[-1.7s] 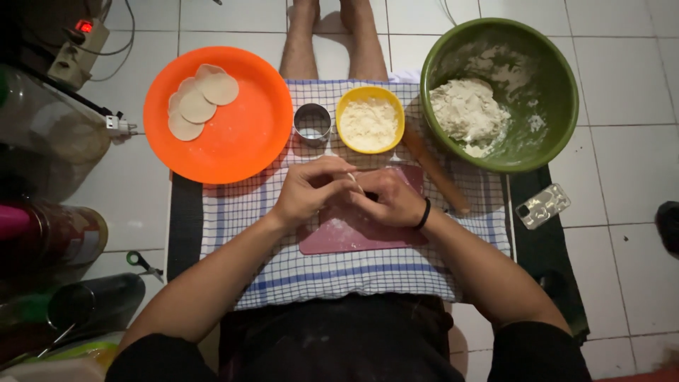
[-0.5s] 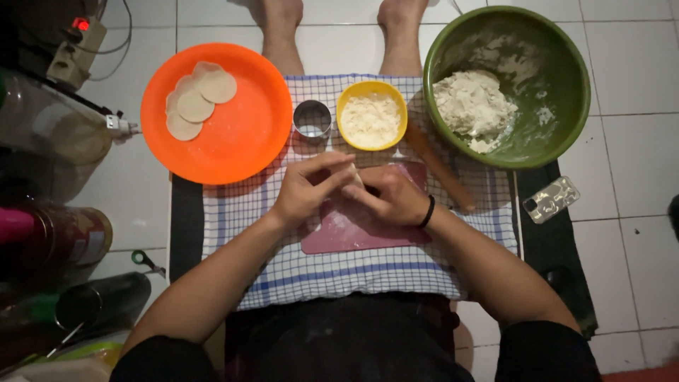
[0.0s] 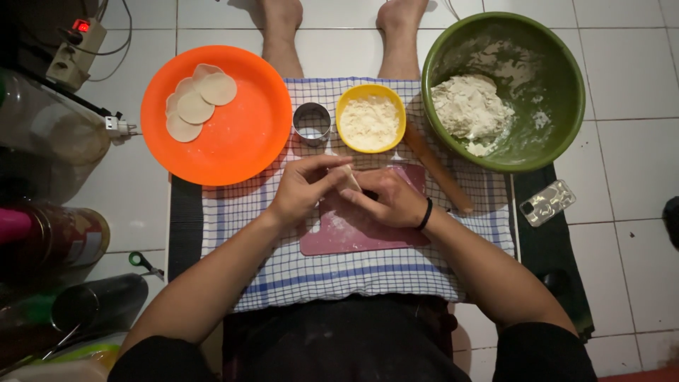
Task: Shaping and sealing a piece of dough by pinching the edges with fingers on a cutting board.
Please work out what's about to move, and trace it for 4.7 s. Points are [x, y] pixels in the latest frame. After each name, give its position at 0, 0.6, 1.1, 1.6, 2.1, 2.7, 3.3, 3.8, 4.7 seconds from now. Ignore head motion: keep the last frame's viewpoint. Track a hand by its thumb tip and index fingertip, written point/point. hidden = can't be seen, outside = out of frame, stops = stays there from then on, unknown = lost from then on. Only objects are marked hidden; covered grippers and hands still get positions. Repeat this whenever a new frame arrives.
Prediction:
left hand: [350, 174]/[351, 156] [345, 174]/[342, 184] [351, 177]/[347, 178] [340, 164]/[341, 153] [342, 167]/[336, 157] [354, 181]/[350, 158] [353, 178]/[352, 165] [349, 176]/[347, 169] [347, 176]/[346, 163]
right hand: [344, 195]/[360, 205] [344, 196]/[363, 206] [351, 186]/[363, 196] [356, 180]/[364, 192] [352, 185]/[364, 195] [356, 178]/[372, 196] [348, 189]/[363, 203] stops

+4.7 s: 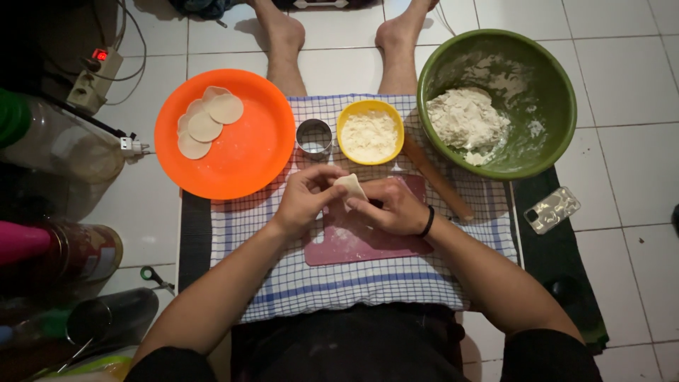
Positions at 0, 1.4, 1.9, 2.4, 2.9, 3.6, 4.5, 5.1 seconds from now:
left hand: [348, 190]/[346, 177] [350, 190]/[348, 194] [351, 188]/[356, 190] [353, 193]/[351, 192] [351, 187]/[353, 189] [354, 192]/[353, 195] [345, 185]/[346, 187] [351, 193]/[346, 196]

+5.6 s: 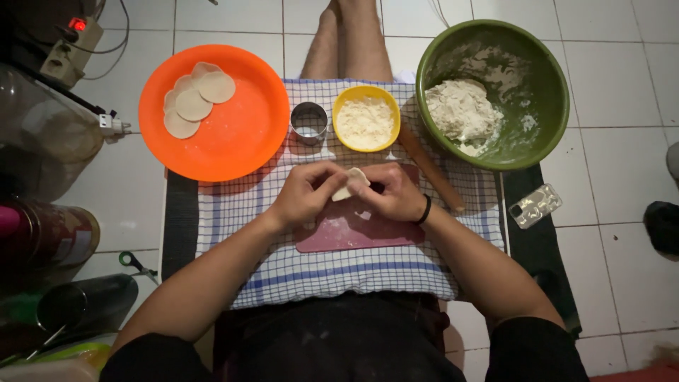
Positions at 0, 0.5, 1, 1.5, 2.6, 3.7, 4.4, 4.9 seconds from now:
right hand: [351, 188]/[360, 200] [350, 185]/[359, 199] [345, 195]/[357, 203] [346, 195]/[360, 204] [355, 178]/[365, 192] [358, 173]/[377, 196] [349, 182]/[364, 199] [351, 178]/[358, 197]

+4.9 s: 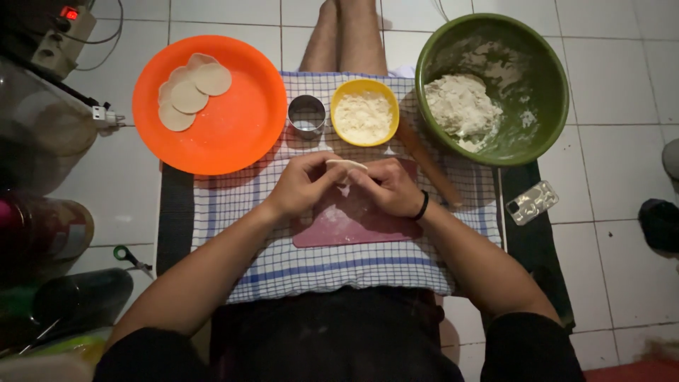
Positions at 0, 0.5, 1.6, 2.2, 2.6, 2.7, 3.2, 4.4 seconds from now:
right hand: [350, 173]/[356, 192] [348, 180]/[357, 190] [346, 179]/[357, 190] [342, 186]/[358, 194] [343, 190]/[361, 196] [348, 183]/[361, 195] stops

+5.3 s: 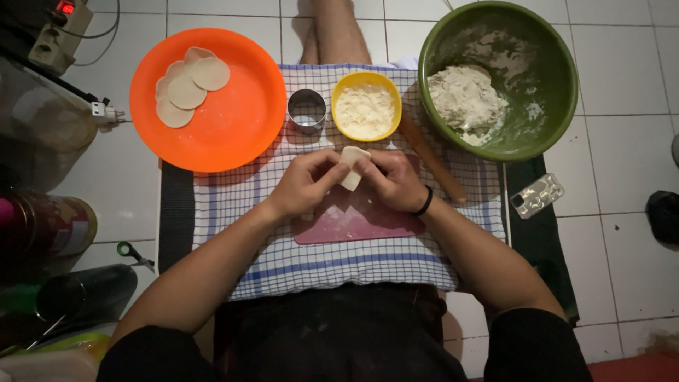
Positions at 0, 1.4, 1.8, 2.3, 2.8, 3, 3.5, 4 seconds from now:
left hand: [350, 168]/[351, 175] [350, 167]/[349, 167] [357, 170]/[359, 166] [347, 165]/[357, 159] [345, 161]/[347, 169] [348, 162]/[346, 173] [350, 166]/[349, 170] [352, 169]/[350, 170]
right hand: [357, 162]/[369, 184] [347, 186]/[360, 190] [346, 188]/[357, 191] [353, 174]/[365, 186] [350, 176]/[362, 187] [347, 180]/[361, 187] [341, 186]/[352, 188] [345, 186]/[359, 189]

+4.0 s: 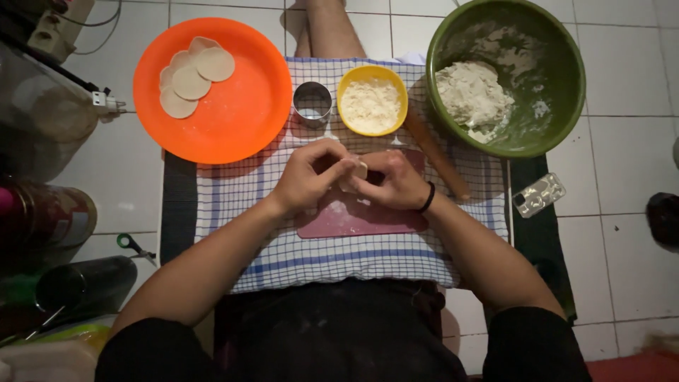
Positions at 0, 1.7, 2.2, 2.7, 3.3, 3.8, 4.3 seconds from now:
small flattened piece of dough: [356, 171] [359, 165] [351, 165] [357, 189] stops
right hand: [348, 180]/[362, 185] [352, 174]/[364, 180] [357, 173]/[363, 175] [389, 176]/[385, 154] [501, 205]/[508, 189] [484, 201]/[501, 189] [487, 211]/[503, 189]

